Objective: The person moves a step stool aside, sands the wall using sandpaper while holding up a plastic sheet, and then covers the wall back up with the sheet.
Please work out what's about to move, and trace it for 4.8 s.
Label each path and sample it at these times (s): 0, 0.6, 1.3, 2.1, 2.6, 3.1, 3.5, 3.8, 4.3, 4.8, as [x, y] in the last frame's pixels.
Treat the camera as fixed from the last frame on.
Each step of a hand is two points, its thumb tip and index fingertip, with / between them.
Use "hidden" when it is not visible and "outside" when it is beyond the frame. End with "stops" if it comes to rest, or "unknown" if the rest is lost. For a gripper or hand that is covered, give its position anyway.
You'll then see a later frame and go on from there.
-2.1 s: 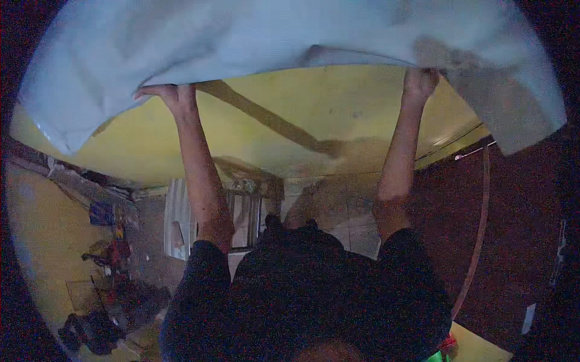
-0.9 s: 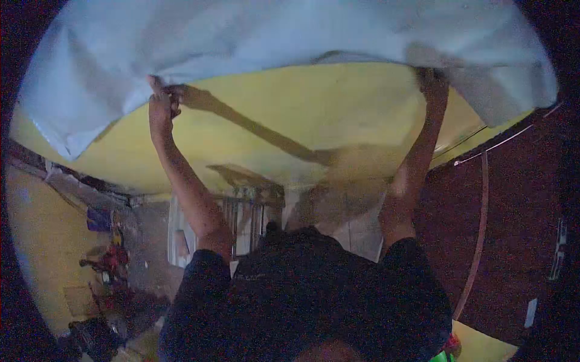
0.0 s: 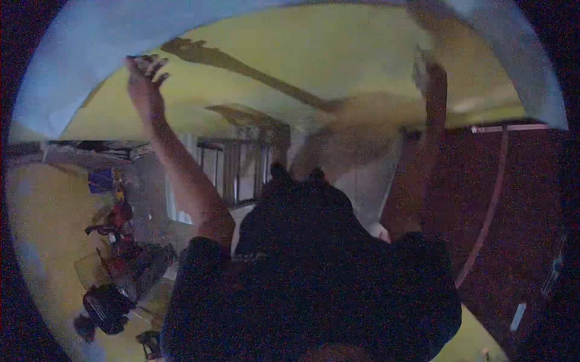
metal step stool: [213, 176] [213, 176] [213, 176] [213, 176] [213, 176] [192, 168] [153, 184] [105, 201] [86, 198] [102, 210]
piece of sandpaper: [176, 195] [176, 195] [176, 195] [176, 195] [176, 195] [177, 201] [147, 211] [104, 217] [91, 208] [107, 227]
left hand: [129, 61]/[148, 56] [191, 132]/[195, 131] [199, 221]/[197, 222] [153, 269]/[153, 262] [154, 208]/[145, 195] [173, 194]/[168, 189] [138, 208]/[139, 203] [99, 214]/[101, 209] [89, 205]/[89, 203] [97, 226]/[97, 224]
right hand: [418, 55]/[415, 62] [312, 145]/[316, 141] [322, 173]/[327, 168] [196, 248]/[197, 238] [185, 199]/[204, 180] [170, 190]/[180, 172] [148, 202]/[157, 187] [101, 210]/[105, 197] [88, 201]/[91, 188] [114, 217]/[113, 202]

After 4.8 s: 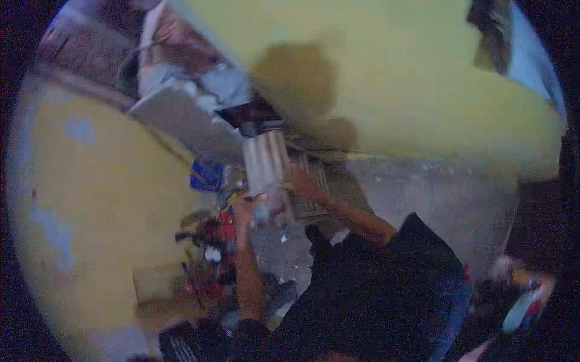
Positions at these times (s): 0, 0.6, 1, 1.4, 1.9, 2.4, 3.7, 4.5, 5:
metal step stool: [274, 176] [322, 286] outside [281, 266] stops
piece of sandpaper: [272, 203] [304, 293] [321, 354] [233, 241] [447, 292] [469, 318] [475, 289] [475, 246] [481, 239]
left hand: [263, 194]/[259, 191] [295, 291]/[287, 287] [312, 355]/[311, 347] [235, 243]/[231, 239] [439, 296]/[444, 289] [557, 140]/[554, 144] unknown
right hand: [283, 195]/[286, 175] [322, 299]/[329, 281] [376, 358]/[380, 349] [368, 292]/[370, 288] [450, 282]/[441, 276] [472, 320]/[472, 315] [478, 293]/[477, 290] [480, 247]/[477, 247] [487, 239]/[484, 240]

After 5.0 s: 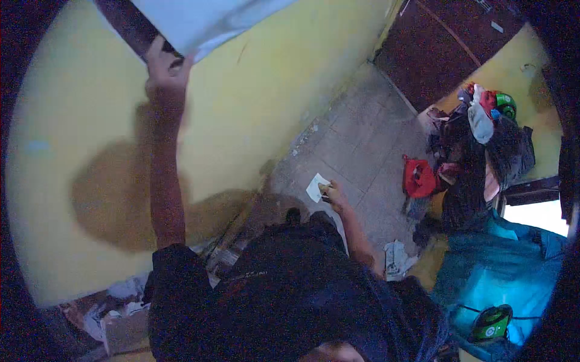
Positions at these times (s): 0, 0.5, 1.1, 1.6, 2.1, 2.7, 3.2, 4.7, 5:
white plastic sheet: [199, 20] [182, 2] [197, 29] [197, 29] [197, 29] [197, 29] [170, 0] outside outside
piece of sandpaper: [317, 187] [312, 171] [268, 51] [244, 58] [168, 93] [196, 82] [213, 95] [242, 42] [251, 41]
left hand: [192, 51]/[167, 41] [208, 46]/[170, 41] [198, 77]/[189, 63] [167, 128]/[163, 121] [154, 142]/[149, 142] [148, 130]/[146, 129] [197, 81]/[223, 64] [153, 91]/[159, 100] [134, 112]/[138, 117]
right hand: [319, 185]/[323, 182] [316, 169]/[319, 163] [244, 77]/[264, 47] [227, 75]/[238, 52] [170, 116]/[181, 86] [193, 108]/[197, 79] [196, 128]/[199, 100] [236, 44]/[235, 39] [243, 47]/[251, 34]

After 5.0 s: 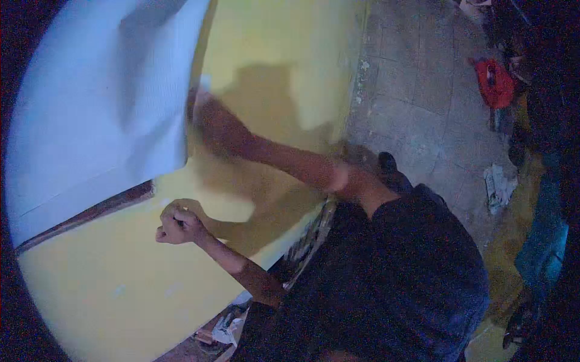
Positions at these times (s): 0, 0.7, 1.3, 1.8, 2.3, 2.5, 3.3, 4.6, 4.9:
white plastic sheet: [104, 100] [104, 100] [99, 159] [103, 154] [103, 156] [100, 160] [93, 158] [85, 163] [86, 176]
piece of sandpaper: [202, 95] [206, 113] [197, 124] [191, 115] [187, 109] [189, 110] [186, 126] [172, 153] [168, 186]
left hand: [171, 211]/[178, 210] [228, 159]/[223, 146] [157, 157]/[134, 132] [152, 162]/[141, 139] [149, 162]/[141, 139] [148, 164]/[141, 140] [167, 186]/[148, 170] [142, 204]/[135, 176] [144, 209]/[135, 184]
right hand: [200, 109]/[195, 88] [210, 143]/[200, 123] [211, 149]/[194, 132] [200, 146]/[183, 129] [197, 136]/[181, 117] [195, 140]/[181, 122] [204, 143]/[184, 132] [191, 184]/[172, 173] [188, 203]/[165, 194]

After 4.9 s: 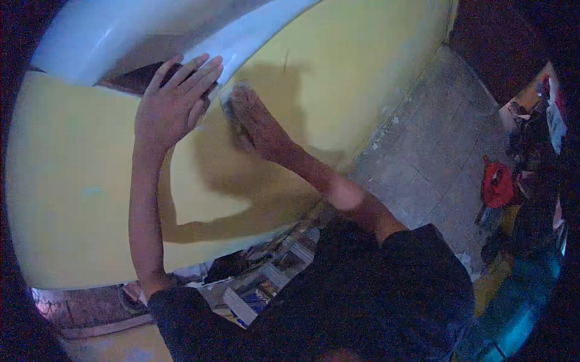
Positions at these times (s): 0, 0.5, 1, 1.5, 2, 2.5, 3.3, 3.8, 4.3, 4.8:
white plastic sheet: [154, 32] [151, 39] [153, 32] [154, 29] [159, 27] [168, 17] [181, 11] [172, 15] [171, 7] [173, 7]
piece of sandpaper: [234, 96] [234, 87] [231, 94] [240, 89] [218, 110] [238, 104] [305, 58] [288, 61] [277, 58] [257, 79]
left hand: [203, 95]/[217, 64] [196, 97]/[214, 69] [195, 90]/[212, 62] [196, 97]/[215, 67] [204, 92]/[222, 66] [206, 84]/[229, 56] [205, 92]/[230, 63] [205, 95]/[226, 66] [205, 93]/[230, 64] [207, 94]/[230, 64]
right hand: [238, 127]/[228, 100] [226, 126]/[218, 109] [223, 130]/[210, 110] [233, 132]/[223, 112] [227, 130]/[216, 115] [266, 100]/[263, 83] [295, 80]/[293, 56] [280, 86]/[278, 68] [273, 83]/[266, 57] [260, 99]/[252, 79]

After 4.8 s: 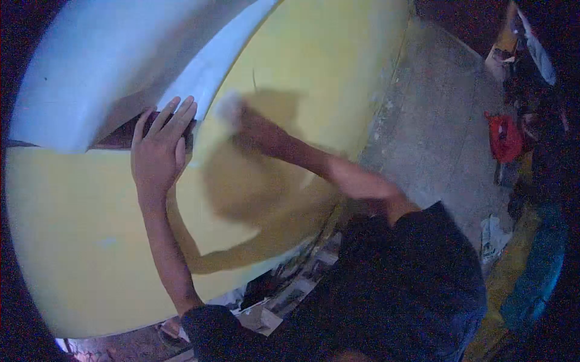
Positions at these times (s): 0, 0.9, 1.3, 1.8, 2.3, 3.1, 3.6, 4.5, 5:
white plastic sheet: [122, 63] [127, 87] [130, 94] [130, 78] [133, 79] [128, 63] [134, 72] [134, 64] [169, 71]
piece of sandpaper: [229, 107] [199, 158] [211, 133] [255, 80] [259, 76] [245, 81] [261, 79] [256, 70] [260, 106]
left hand: [179, 136]/[192, 101] [177, 134]/[190, 105] [177, 130]/[190, 104] [181, 109]/[193, 86] [176, 121]/[189, 94] [180, 125]/[195, 96] [181, 125]/[194, 98] [183, 158]/[185, 121] [266, 204]/[267, 190]
right hand: [237, 126]/[224, 108] [219, 172]/[201, 155] [222, 164]/[203, 152] [257, 107]/[247, 87] [250, 107]/[236, 89] [251, 99]/[244, 78] [264, 97]/[256, 77] [260, 84]/[257, 67] [259, 123]/[252, 105]

